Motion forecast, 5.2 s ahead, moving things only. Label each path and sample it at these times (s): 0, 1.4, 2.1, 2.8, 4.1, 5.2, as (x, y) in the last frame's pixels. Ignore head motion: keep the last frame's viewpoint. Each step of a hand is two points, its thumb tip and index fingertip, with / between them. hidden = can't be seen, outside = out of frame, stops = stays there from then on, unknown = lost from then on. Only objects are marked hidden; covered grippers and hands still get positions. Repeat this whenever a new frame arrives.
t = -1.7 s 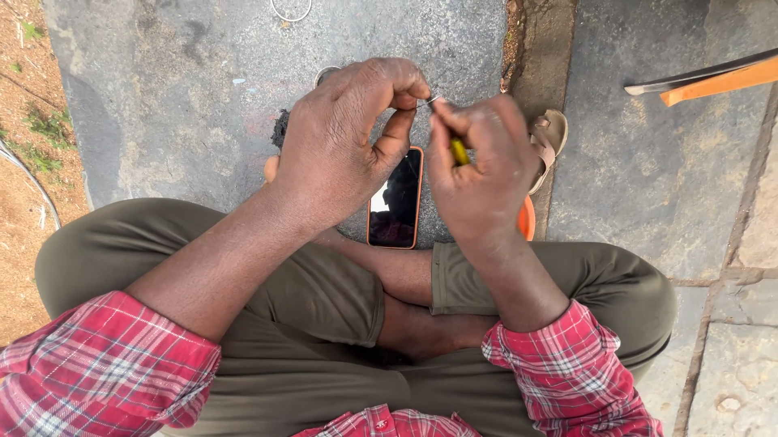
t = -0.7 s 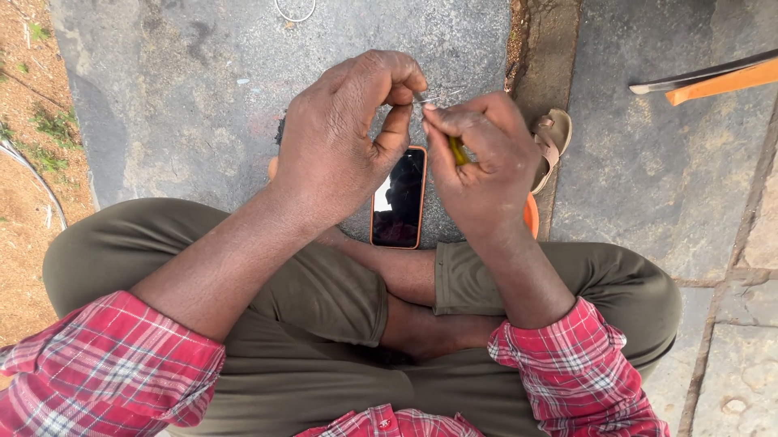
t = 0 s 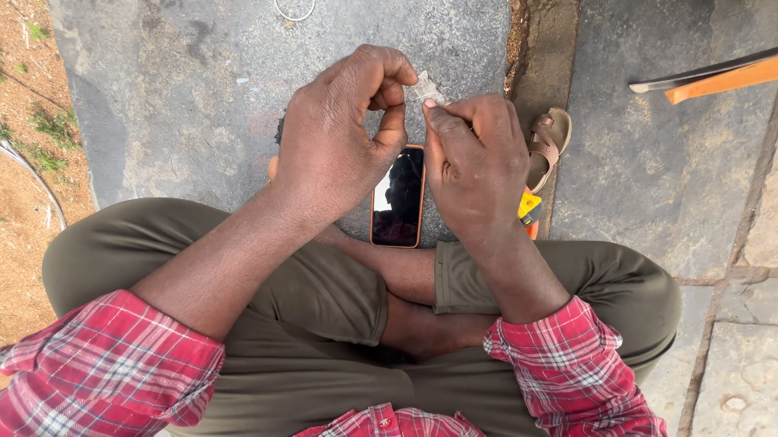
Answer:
yellow utility knife: (489, 164) (464, 163) (447, 176) (450, 172) (461, 167) (456, 182)
thin dark metal ring: (424, 87) (432, 86) (427, 92) (421, 80) (430, 83) (437, 111)
left hand: (402, 105)/(406, 80) (404, 99)/(414, 75) (411, 101)/(411, 80) (397, 92)/(397, 83) (408, 110)/(399, 96) (407, 113)/(394, 122)
right hand: (424, 116)/(432, 116) (442, 105)/(447, 99) (430, 114)/(437, 112) (429, 111)/(435, 105) (454, 98)/(449, 86) (436, 110)/(443, 110)

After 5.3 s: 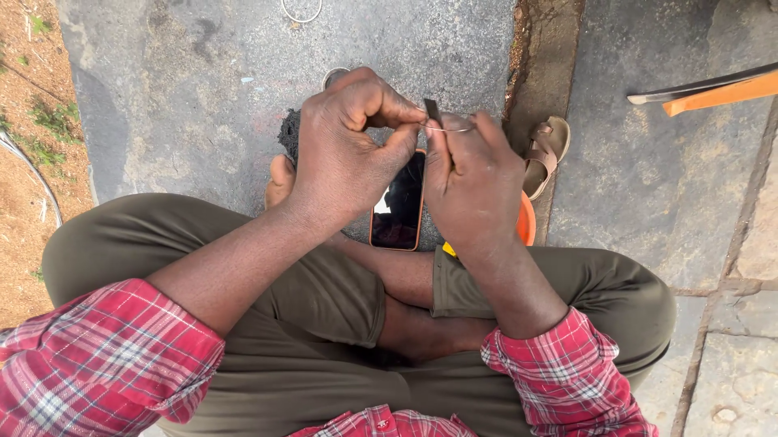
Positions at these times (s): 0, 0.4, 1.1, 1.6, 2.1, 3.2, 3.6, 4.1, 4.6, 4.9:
yellow utility knife: (451, 192) (464, 169) (460, 170) (475, 173) (495, 154) (474, 165) (472, 162) (484, 168) (469, 162) (457, 172)
thin dark metal ring: (447, 123) (435, 117) (439, 119) (433, 94) (441, 109) (440, 113) (452, 112) (431, 109) (430, 112) (424, 111)
left hand: (416, 117)/(406, 126) (413, 112)/(402, 118) (416, 117)/(403, 124) (408, 105)/(398, 102) (433, 140)/(423, 135) (420, 115)/(412, 107) (425, 119)/(415, 108) (413, 107)/(408, 103) stops
right hand: (437, 125)/(442, 120) (436, 124)/(448, 113) (442, 122)/(452, 113) (473, 108)/(458, 105) (474, 114)/(467, 111) (443, 122)/(453, 118) (440, 125)/(447, 121) (450, 141)/(464, 154) (438, 138)/(447, 136) (427, 145)/(437, 153)

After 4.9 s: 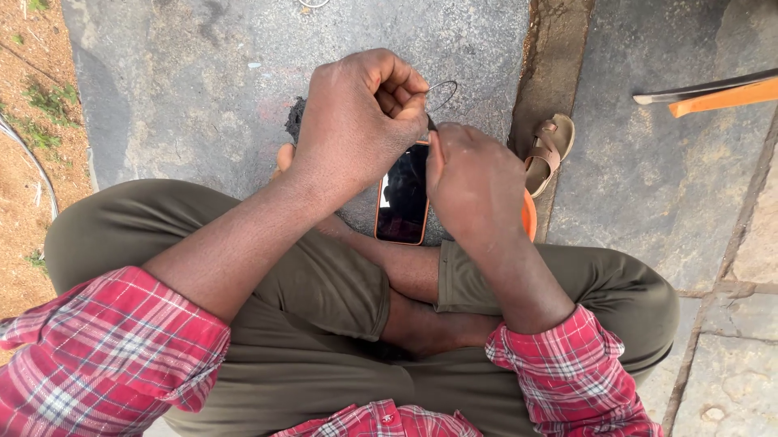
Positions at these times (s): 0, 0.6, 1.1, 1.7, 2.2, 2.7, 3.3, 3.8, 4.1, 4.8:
yellow utility knife: (462, 164) (502, 182) (474, 199) (537, 137) (531, 137) (523, 145) (521, 147) (516, 166) (520, 145) (530, 138)
thin dark metal ring: (433, 100) (438, 124) (474, 103) (459, 108) (473, 132) (468, 125) (473, 138) (475, 150) (470, 146) (468, 129)
left hand: (422, 98)/(417, 91) (433, 108)/(436, 90) (479, 152)/(490, 37) (477, 151)/(472, 60) (493, 174)/(485, 92) (481, 170)/(490, 79) (479, 180)/(501, 100) (473, 177)/(515, 129) (468, 202)/(507, 117) (484, 172)/(474, 93)
right hand: (433, 134)/(443, 143) (460, 124)/(461, 137) (492, 109)/(468, 122) (489, 112)/(491, 83) (490, 108)/(512, 122) (474, 118)/(492, 121) (467, 142)/(489, 137) (474, 165)/(486, 161) (466, 144)/(506, 149) (490, 109)/(512, 110)

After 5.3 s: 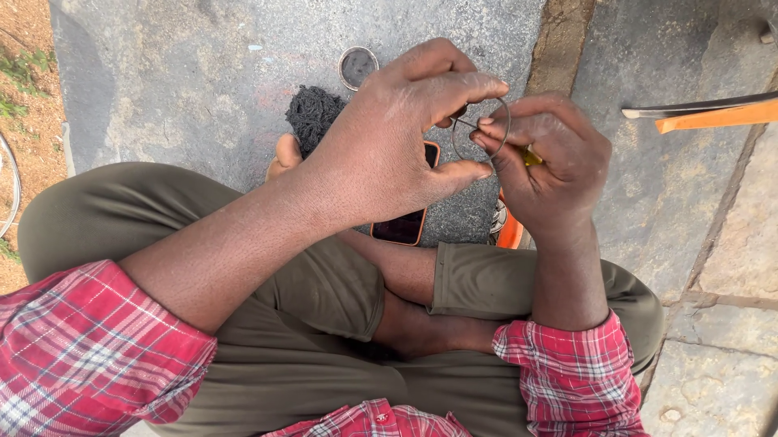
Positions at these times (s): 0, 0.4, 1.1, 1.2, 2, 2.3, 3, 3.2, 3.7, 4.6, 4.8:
yellow utility knife: (529, 154) (512, 179) (517, 211) (497, 210) (550, 140) (523, 148) (478, 156) (489, 163) (513, 143) (536, 144) (548, 126)
thin dark metal ring: (481, 129) (483, 165) (483, 186) (478, 179) (494, 133) (492, 126) (483, 100) (488, 62) (453, 77) (458, 87) (455, 89)
left hand: (482, 169)/(501, 83) (459, 179)/(515, 152) (450, 197)/(522, 166) (452, 187)/(519, 161) (491, 179)/(487, 108) (484, 153)/(472, 138) (472, 126)/(453, 116) (466, 97)/(459, 91) (441, 64)/(447, 68) (453, 85)/(443, 102) (449, 86)/(440, 102)
right hand: (476, 130)/(495, 132) (475, 175)/(483, 164) (500, 202)/(492, 182) (492, 207)/(484, 188) (518, 105)/(538, 109) (518, 101)/(538, 104) (494, 105)/(504, 110) (489, 106)/(499, 103) (475, 114)/(488, 113) (470, 108)/(485, 106) (513, 93)/(526, 104)

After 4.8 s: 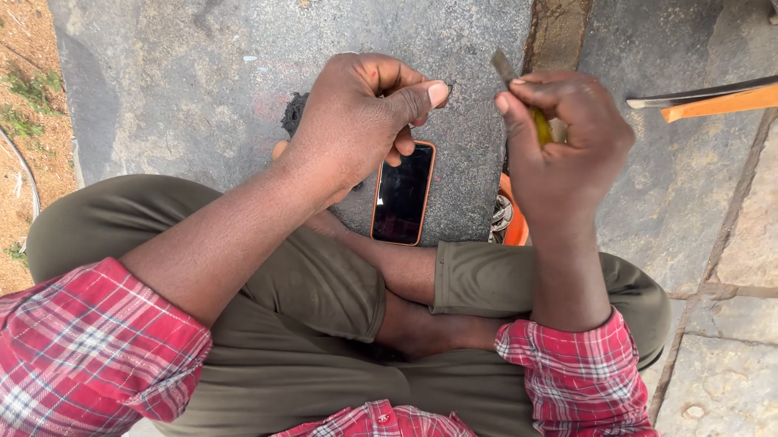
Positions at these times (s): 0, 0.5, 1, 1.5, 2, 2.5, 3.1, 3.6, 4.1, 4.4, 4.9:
yellow utility knife: (541, 126) (507, 190) (494, 193) (488, 204) (503, 201) (506, 206) (489, 198) (468, 193) (485, 186) (478, 190) (523, 170)
thin dark metal ring: (446, 95) (468, 120) (467, 109) (485, 109) (485, 116) (477, 101) (486, 101) (475, 92) (458, 81) (452, 82) (439, 95)
left hand: (440, 92)/(433, 108) (458, 124)/(446, 120) (449, 103)/(444, 110) (460, 121)/(448, 122) (463, 123)/(453, 122) (447, 99)/(437, 102) (455, 117)/(444, 116) (437, 98)/(435, 104) (443, 101)/(431, 102) (439, 102)/(427, 103) (409, 93)/(403, 91)
right hand: (504, 95)/(518, 105) (507, 108)/(498, 110) (500, 115)/(492, 119) (491, 123)/(486, 130) (512, 119)/(500, 136) (509, 124)/(493, 136) (498, 113)/(491, 119) (461, 125)/(464, 125) (460, 125)/(469, 129) (458, 127)/(465, 133) (518, 100)/(521, 100)

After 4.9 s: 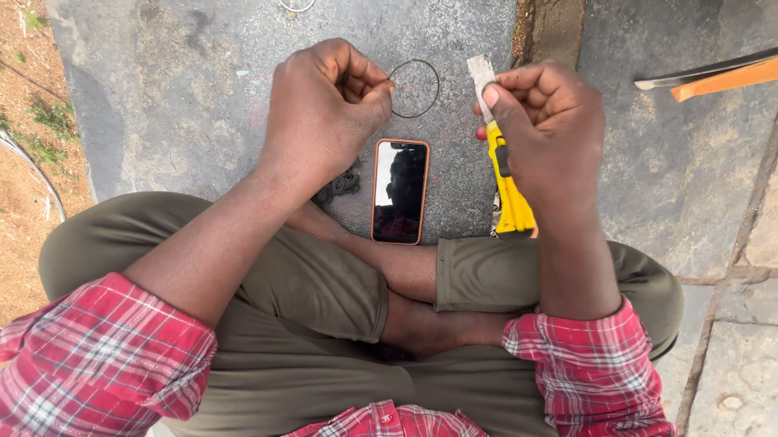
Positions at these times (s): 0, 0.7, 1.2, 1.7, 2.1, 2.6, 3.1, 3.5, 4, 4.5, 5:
yellow utility knife: (503, 158) (447, 172) (470, 152) (481, 151) (487, 142) (503, 139) (499, 132) (500, 149) (499, 147) (509, 156) (509, 147)
thin dark metal ring: (413, 89) (428, 88) (425, 77) (441, 134) (440, 128) (443, 128) (444, 132) (446, 136) (447, 143) (459, 172) (442, 139)
left hand: (384, 88)/(377, 87) (432, 126)/(426, 53) (443, 132)/(422, 42) (460, 173)/(431, 107) (464, 169)/(434, 103) (462, 171)/(443, 91) (462, 175)/(440, 96) (469, 181)/(443, 101) (465, 186)/(448, 106) (457, 207)/(477, 138) (445, 134)/(445, 140)
right hand: (493, 87)/(496, 87) (475, 96)/(453, 97) (477, 95)/(469, 92) (429, 132)/(447, 119) (441, 120)/(468, 125) (452, 109)/(473, 108) (452, 117)/(467, 114) (441, 139)/(458, 132) (441, 131)/(455, 126) (448, 175)/(451, 155) (454, 121)/(468, 113)

